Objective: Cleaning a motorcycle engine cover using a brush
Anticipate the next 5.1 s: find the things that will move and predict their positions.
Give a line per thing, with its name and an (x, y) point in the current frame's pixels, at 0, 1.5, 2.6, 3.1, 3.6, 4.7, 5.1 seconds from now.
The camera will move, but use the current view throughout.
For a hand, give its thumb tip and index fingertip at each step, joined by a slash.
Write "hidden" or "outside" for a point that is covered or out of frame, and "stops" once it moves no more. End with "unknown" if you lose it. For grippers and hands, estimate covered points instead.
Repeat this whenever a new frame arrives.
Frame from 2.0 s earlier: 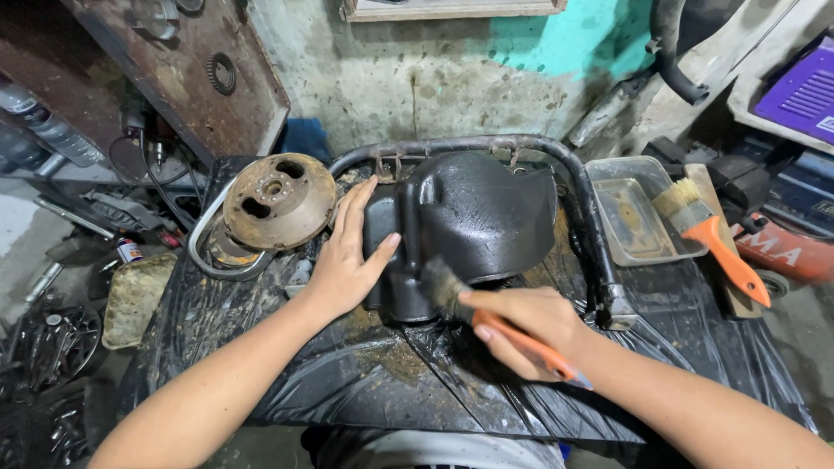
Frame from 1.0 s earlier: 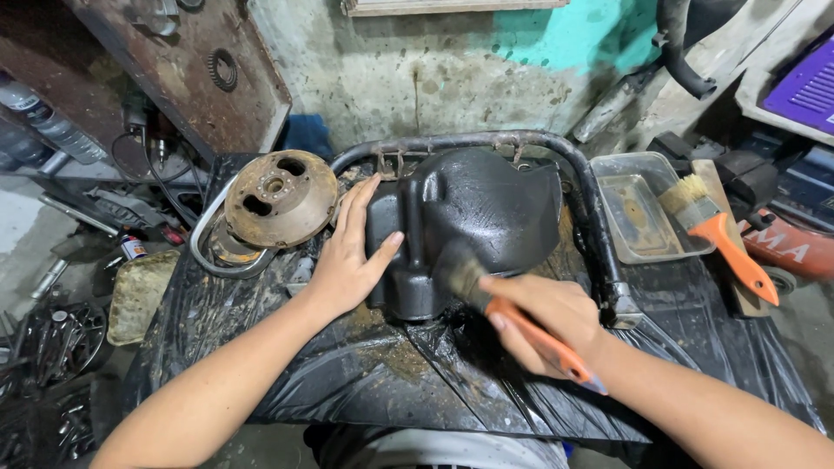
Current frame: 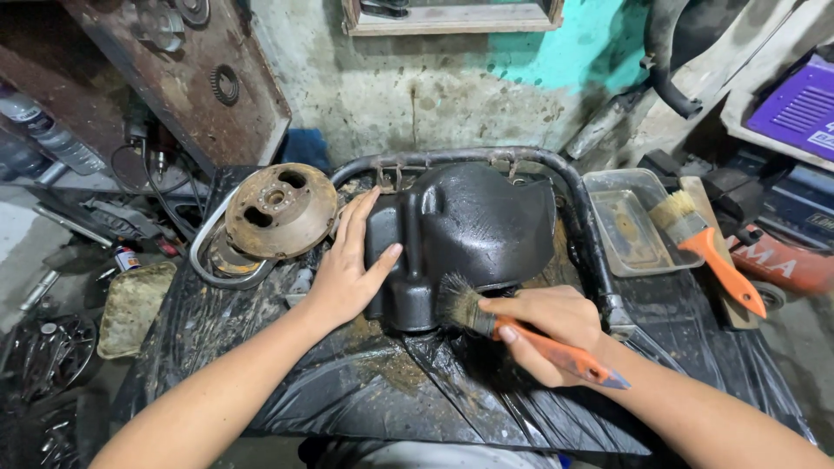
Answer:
black plastic engine cover: (455, 244) (448, 248) (441, 252) (445, 253) (444, 252) (438, 252) (440, 273)
dirty orange-handled brush with dark bristles: (528, 339) (557, 138) (455, 160) (459, 178) (460, 161) (446, 166) (396, 223)
left hand: (397, 245)/(377, 190) (472, 161)/(478, 172) (429, 121)/(474, 152) (435, 125)/(474, 169) (441, 130)/(468, 142) (447, 168)/(463, 142) (444, 190)/(462, 158)
right hand: (507, 328)/(484, 306) (520, 166)/(510, 153) (428, 181)/(415, 177) (442, 207)/(415, 200) (441, 192)/(422, 185) (413, 188)/(400, 178) (380, 261)/(373, 243)

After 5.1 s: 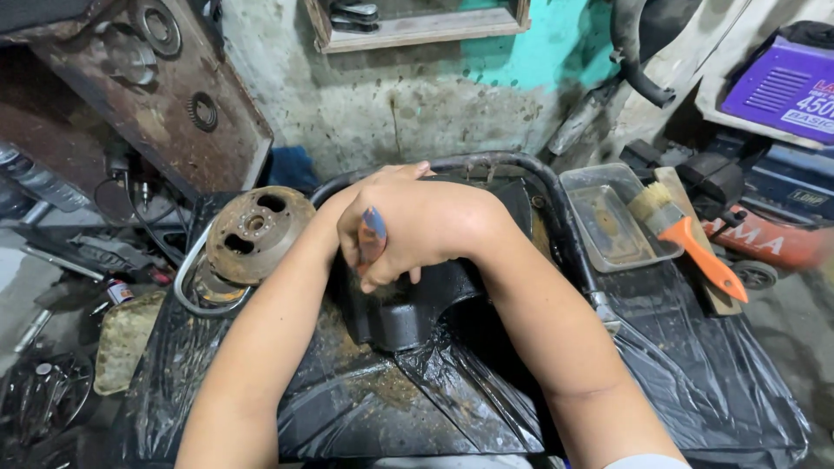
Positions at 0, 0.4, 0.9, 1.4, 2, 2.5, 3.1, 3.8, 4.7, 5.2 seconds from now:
black plastic engine cover: (427, 284) (426, 284) (429, 295) (423, 269) (435, 258) (433, 261) (435, 256) (432, 259) (407, 266) (435, 256)
dirty orange-handled brush with dark bristles: (371, 244) (354, 233) (371, 247) (384, 201) (458, 138) (437, 162) (541, 140) (450, 183) (437, 229) (535, 151)
left hand: (425, 202)/(440, 168) (427, 170)/(434, 179) (421, 178)/(428, 177) (420, 191)/(433, 176) (418, 160)/(438, 182) (421, 170)/(436, 189) (427, 175)/(447, 180) (425, 171)/(442, 175) (425, 169)/(442, 178) (428, 168)/(450, 182)
right hand: (357, 283)/(351, 265) (348, 267)/(361, 246) (381, 290)/(391, 269) (395, 195)/(383, 199) (442, 153)/(436, 151) (405, 180)/(415, 192) (512, 164)/(527, 174) (459, 211)/(492, 204) (443, 268)/(424, 275) (537, 175)/(537, 190)

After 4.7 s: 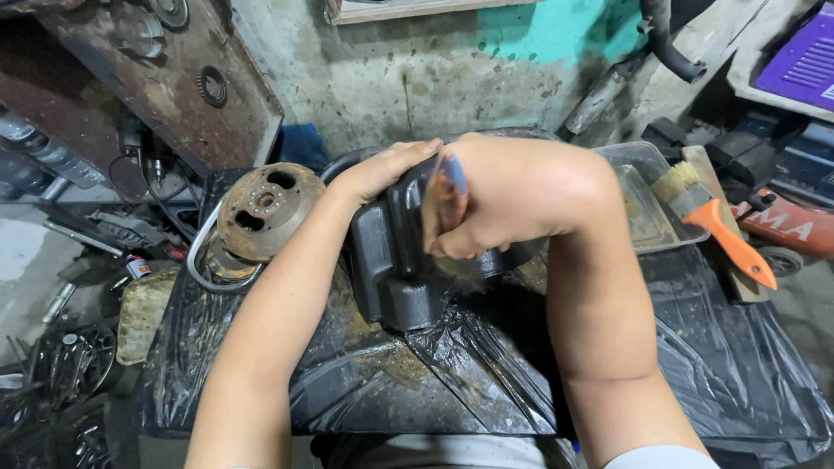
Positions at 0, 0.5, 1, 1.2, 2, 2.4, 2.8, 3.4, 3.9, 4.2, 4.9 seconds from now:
black plastic engine cover: (417, 245) (447, 235) stops
dirty orange-handled brush with dark bristles: (450, 206) (556, 124) (545, 132) (545, 136) (502, 114) (508, 111) (474, 112) (483, 114) (535, 109) (549, 122) (487, 139)
right hand: (455, 246)/(435, 253) (557, 150)/(557, 166) (545, 149)/(548, 161) (530, 155)/(545, 172) (457, 140)/(468, 151) (476, 129)/(499, 153) (454, 136)/(438, 143) (440, 140)/(443, 156) (500, 125)/(504, 142) (527, 145)/(523, 163) (455, 166)/(451, 167)

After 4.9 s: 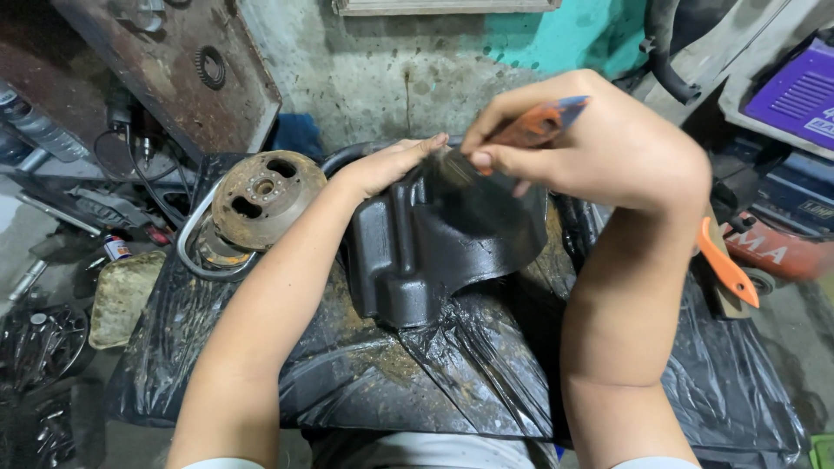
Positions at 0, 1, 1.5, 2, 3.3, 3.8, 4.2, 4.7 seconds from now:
black plastic engine cover: (444, 234) (414, 241) (434, 287) (444, 239) (446, 234) stops
dirty orange-handled brush with dark bristles: (506, 141) (448, 230) (395, 255) (452, 138) (467, 129) (511, 109) (482, 160) (604, 107)
left hand: (445, 135)/(464, 163) (444, 137)/(461, 157) (447, 134)/(460, 156) (446, 145)/(455, 110) (422, 155)/(428, 156) (448, 138)/(462, 165) (447, 138)/(463, 159) (448, 136)/(461, 153)
right hand: (471, 166)/(466, 167) (443, 258)/(436, 261) (386, 284)/(417, 286) (431, 154)/(425, 149) (442, 150)/(432, 149) (512, 130)/(509, 146) (450, 183)/(457, 202) (581, 122)/(570, 136)

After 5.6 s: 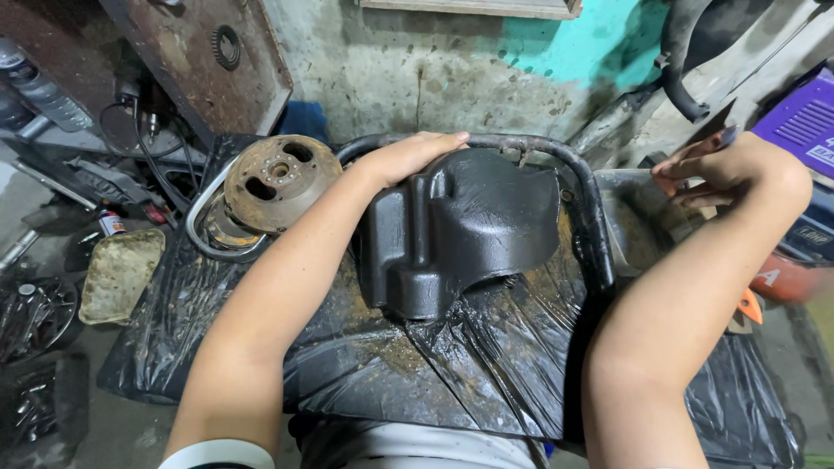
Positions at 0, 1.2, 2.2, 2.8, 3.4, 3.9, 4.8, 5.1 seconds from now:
black plastic engine cover: (457, 229) (457, 230) (456, 236) (457, 268) (462, 265) (458, 263) (449, 271) (457, 271)
dirty orange-handled brush with dark bristles: (680, 172) (690, 183) (725, 113) (554, 159) (628, 143) (563, 157) (515, 164) (530, 163)
left hand: (468, 134)/(477, 154) (468, 134)/(478, 159) (485, 140)/(485, 149) (417, 193)/(465, 199) (421, 196)/(462, 206) (400, 157)/(406, 125) (381, 233)/(419, 144) (389, 227)/(421, 178)
right hand: (664, 173)/(659, 176) (677, 179)/(668, 181) (751, 78)/(728, 93) (515, 161)/(514, 182) (600, 140)/(607, 173) (518, 149)/(538, 193) (469, 171)/(495, 197) (486, 180)/(495, 198)

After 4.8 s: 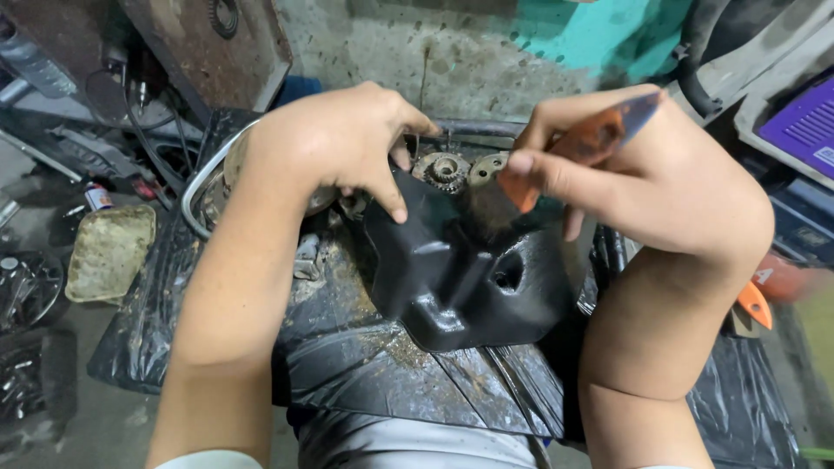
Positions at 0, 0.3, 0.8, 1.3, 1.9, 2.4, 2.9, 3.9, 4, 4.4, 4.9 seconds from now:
dirty orange-handled brush with dark bristles: (558, 159) (580, 159) (560, 155) (621, 176) (681, 197) (670, 203) (679, 216) (674, 211) (684, 216) (684, 210) (687, 220)
left hand: (395, 224)/(436, 129) (403, 218)/(439, 166) (424, 285)/(360, 185) (394, 240)/(360, 163) (338, 204)/(357, 176) (348, 204)/(361, 178) (351, 205)/(364, 176) (347, 218)/(362, 167) stops
right hand: (506, 165)/(530, 194) (530, 176)/(534, 196) (503, 162)/(531, 199) (584, 173)/(574, 165) (677, 174)/(665, 190) (659, 185)/(653, 201) (673, 193)/(657, 207) (666, 188)/(653, 207) (686, 190)/(668, 207) (674, 179)/(662, 207) (679, 211)/(662, 207)

